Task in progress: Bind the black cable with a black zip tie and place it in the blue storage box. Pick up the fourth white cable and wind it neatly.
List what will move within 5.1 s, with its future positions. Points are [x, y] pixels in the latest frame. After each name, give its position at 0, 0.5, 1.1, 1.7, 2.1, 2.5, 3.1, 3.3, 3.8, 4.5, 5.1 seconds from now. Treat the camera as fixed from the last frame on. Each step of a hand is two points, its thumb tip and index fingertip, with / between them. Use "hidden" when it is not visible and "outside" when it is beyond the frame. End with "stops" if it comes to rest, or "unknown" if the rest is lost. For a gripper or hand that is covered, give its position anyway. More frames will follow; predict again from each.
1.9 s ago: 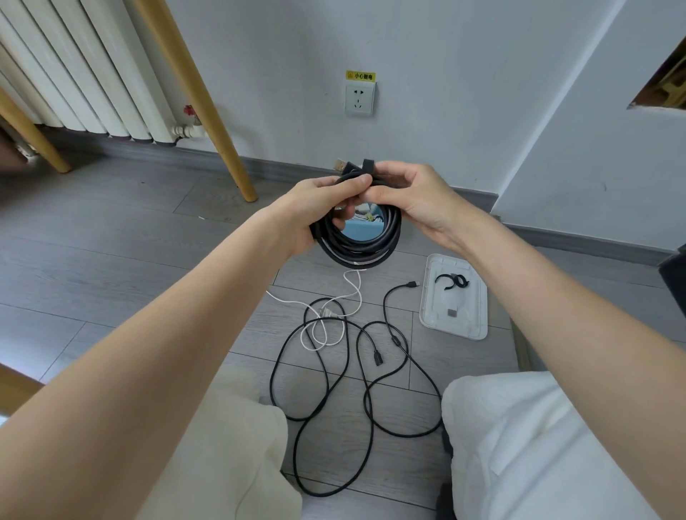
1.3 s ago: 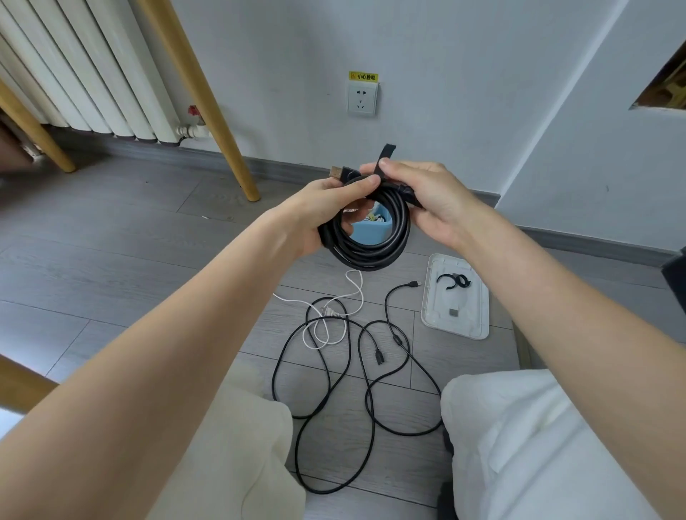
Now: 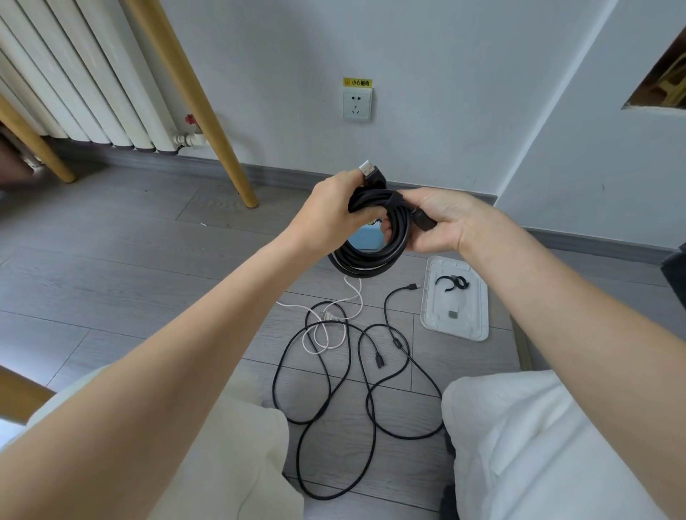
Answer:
coiled black cable: [371, 227] [378, 230] [361, 231] [357, 229] [360, 234] [353, 258] [362, 202] [357, 214] stops
black cable tie: [394, 201] [409, 204] [380, 197] [364, 189] [370, 195] [365, 232] hidden hidden hidden hidden hidden
white power cable: [331, 318] [331, 318] [331, 318] [331, 318] [331, 318] [331, 318] [331, 318] [331, 318] [336, 320] [336, 282] [345, 208]
left hand: [382, 205]/[378, 191] [392, 207]/[385, 186] [370, 209]/[364, 192] [358, 196]/[360, 199] [366, 197]/[363, 201] [363, 234]/[359, 234] [333, 252]/[336, 253] [343, 267]/[346, 272] [324, 326]/[332, 315] [312, 262]/[307, 270] [343, 117]/[341, 151]
right hand: [374, 202]/[382, 206] [384, 210]/[389, 212] [385, 172]/[380, 187] [358, 203]/[349, 186] [365, 201]/[358, 191] [360, 243]/[360, 236] [371, 209]/[376, 208] [373, 213]/[375, 210] [356, 327]/[345, 320] [349, 252]/[356, 266] [345, 107]/[334, 133]

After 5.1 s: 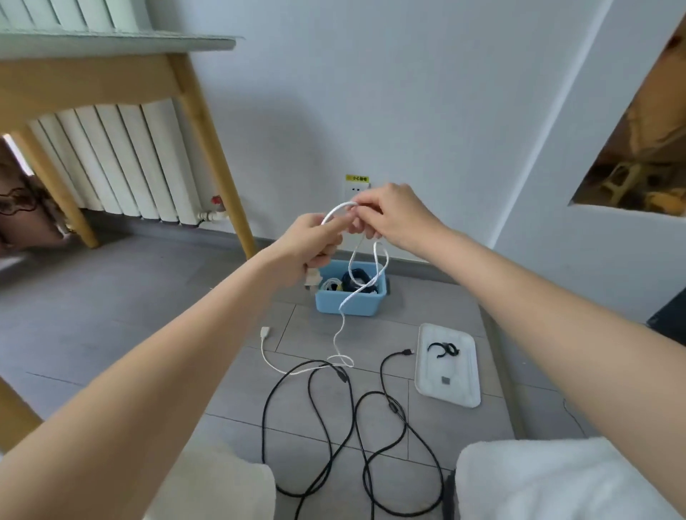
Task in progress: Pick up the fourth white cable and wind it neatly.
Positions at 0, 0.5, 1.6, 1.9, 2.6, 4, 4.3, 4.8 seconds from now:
white power cable: [354, 273] [362, 324] [379, 297] [397, 301] [360, 297] [367, 267] [319, 262] [371, 293]
left hand: [356, 211]/[355, 233] [368, 241]/[381, 258] [355, 268]/[362, 263] [402, 280]/[410, 290] [337, 294]/[320, 312] [363, 209]/[391, 203] [320, 204]/[317, 191] [387, 253]/[408, 264]
right hand: [357, 205]/[349, 221] [360, 273]/[354, 297] [407, 257]/[411, 264] [424, 257]/[423, 247] [380, 289]/[390, 300] [357, 280]/[364, 297] [354, 284]/[390, 294] [371, 259]/[398, 277]

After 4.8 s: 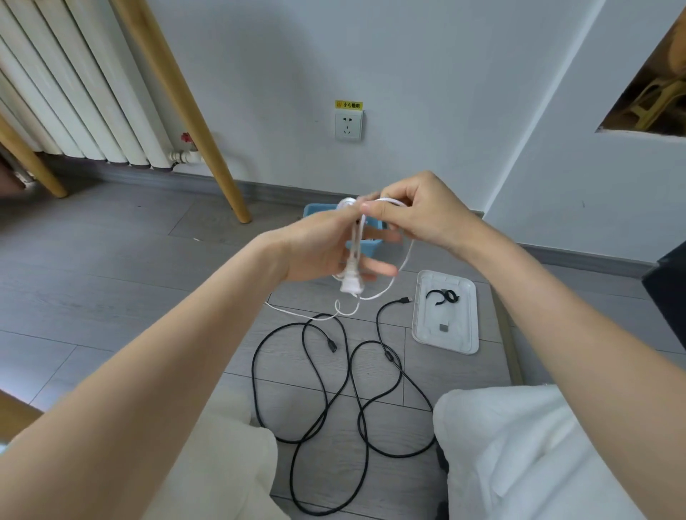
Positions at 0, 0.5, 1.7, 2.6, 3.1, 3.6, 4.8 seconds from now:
white power cable: [359, 247] [368, 208] [356, 204] [353, 231] [345, 194] [339, 253] [340, 239]
left hand: [377, 197]/[404, 210] [387, 145]/[433, 142] [376, 140]/[430, 141] [369, 182]/[411, 219] [333, 140]/[362, 142] [377, 203]/[377, 240] [369, 238]/[345, 271]
right hand: [357, 205]/[391, 227] [370, 217]/[368, 225] [373, 232]/[374, 249] [382, 178]/[392, 205] [350, 238]/[368, 275] [392, 178]/[423, 204] [395, 172]/[412, 199]

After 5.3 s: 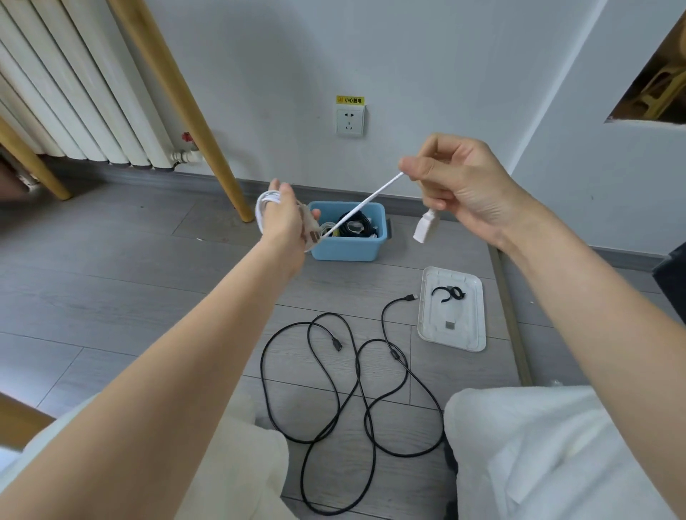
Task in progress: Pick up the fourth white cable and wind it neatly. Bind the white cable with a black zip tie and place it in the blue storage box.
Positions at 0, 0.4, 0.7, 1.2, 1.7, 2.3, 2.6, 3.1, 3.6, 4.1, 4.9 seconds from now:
white power cable: [289, 218] [327, 226] [382, 243] [311, 169] [336, 207] [360, 242] [395, 240] [401, 272] [409, 290] [394, 291] [351, 227]
black cable tie: [442, 292] [442, 292] [442, 292] [442, 292] [442, 292] [442, 292] [442, 292] [442, 292] [442, 292] [418, 275] [367, 208]
left hand: [285, 186]/[283, 179] [346, 198]/[358, 201] [408, 178]/[443, 235] [305, 118]/[323, 111] [341, 147]/[364, 168] [390, 147]/[381, 216] [411, 204]/[405, 229] [408, 251]/[404, 256] [410, 277]/[407, 279] [395, 280]/[394, 281] [350, 191]/[350, 205]
right hand: [398, 162]/[426, 172] [411, 144]/[435, 158] [438, 142]/[452, 160] [333, 246]/[328, 258] [349, 229]/[356, 200] [353, 218]/[358, 220] [385, 203]/[385, 225] [400, 250]/[391, 270] [455, 304]/[450, 295] [419, 277]/[416, 276] [368, 199]/[357, 208]

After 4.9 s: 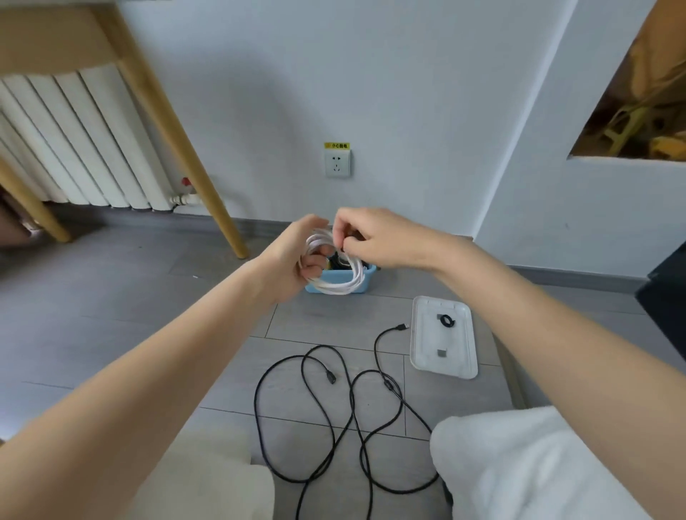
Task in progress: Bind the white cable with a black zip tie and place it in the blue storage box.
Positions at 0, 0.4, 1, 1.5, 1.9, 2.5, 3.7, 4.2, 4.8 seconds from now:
white power cable: [333, 262] [333, 284] [338, 281] [344, 291] [340, 285] [330, 297] [346, 279] [351, 276] [342, 266]
black cable tie: [345, 244] [348, 273] [354, 259] [361, 269] [355, 265] [346, 283] [359, 256] [364, 255] [355, 245]
left hand: [331, 230]/[331, 242] [342, 254]/[341, 259] [348, 248]/[344, 256] [356, 258]/[362, 262] [350, 252]/[352, 261] [342, 269]/[341, 275] [350, 251]/[354, 247] [355, 254]/[357, 241] [345, 244]/[348, 228]
right hand: [346, 237]/[336, 245] [349, 281]/[340, 282] [342, 268]/[341, 243] [345, 282]/[364, 278] [343, 274]/[355, 259] [347, 292]/[345, 279] [356, 256]/[354, 257] [356, 253]/[348, 258] [354, 237]/[339, 242]

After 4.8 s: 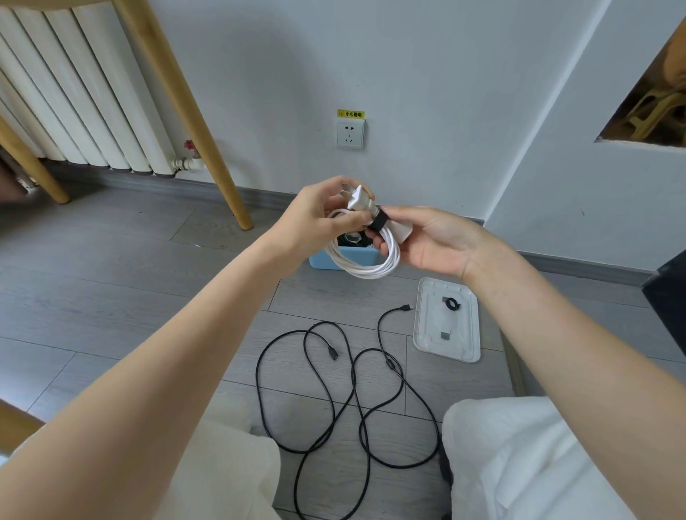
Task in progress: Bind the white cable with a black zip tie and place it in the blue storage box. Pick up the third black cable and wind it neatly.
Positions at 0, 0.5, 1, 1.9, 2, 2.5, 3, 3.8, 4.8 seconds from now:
white power cable: [363, 241] [360, 237] [355, 252] [334, 220] [327, 226] [326, 236] stops
black cable tie: [378, 220] [371, 218] [364, 234] [344, 221] [342, 223] [329, 235] stops
long black cable: [349, 411] [349, 411] [349, 411] [349, 411] [349, 411] [346, 426] [341, 423] [351, 377] [370, 374]
left hand: [368, 217]/[372, 201] [360, 211]/[366, 200] [358, 222]/[357, 227] [327, 265]/[332, 267] [325, 270]/[332, 271] [319, 350]/[331, 345] [330, 329]/[328, 335] [370, 221]/[385, 244] [374, 305]/[368, 333]
right hand: [376, 211]/[360, 216] [365, 213]/[368, 205] [356, 236]/[363, 238] [340, 224]/[342, 227] [337, 223]/[338, 229] [335, 349]/[345, 355] [337, 338]/[337, 335] [383, 226]/[361, 212] [391, 301]/[420, 290]

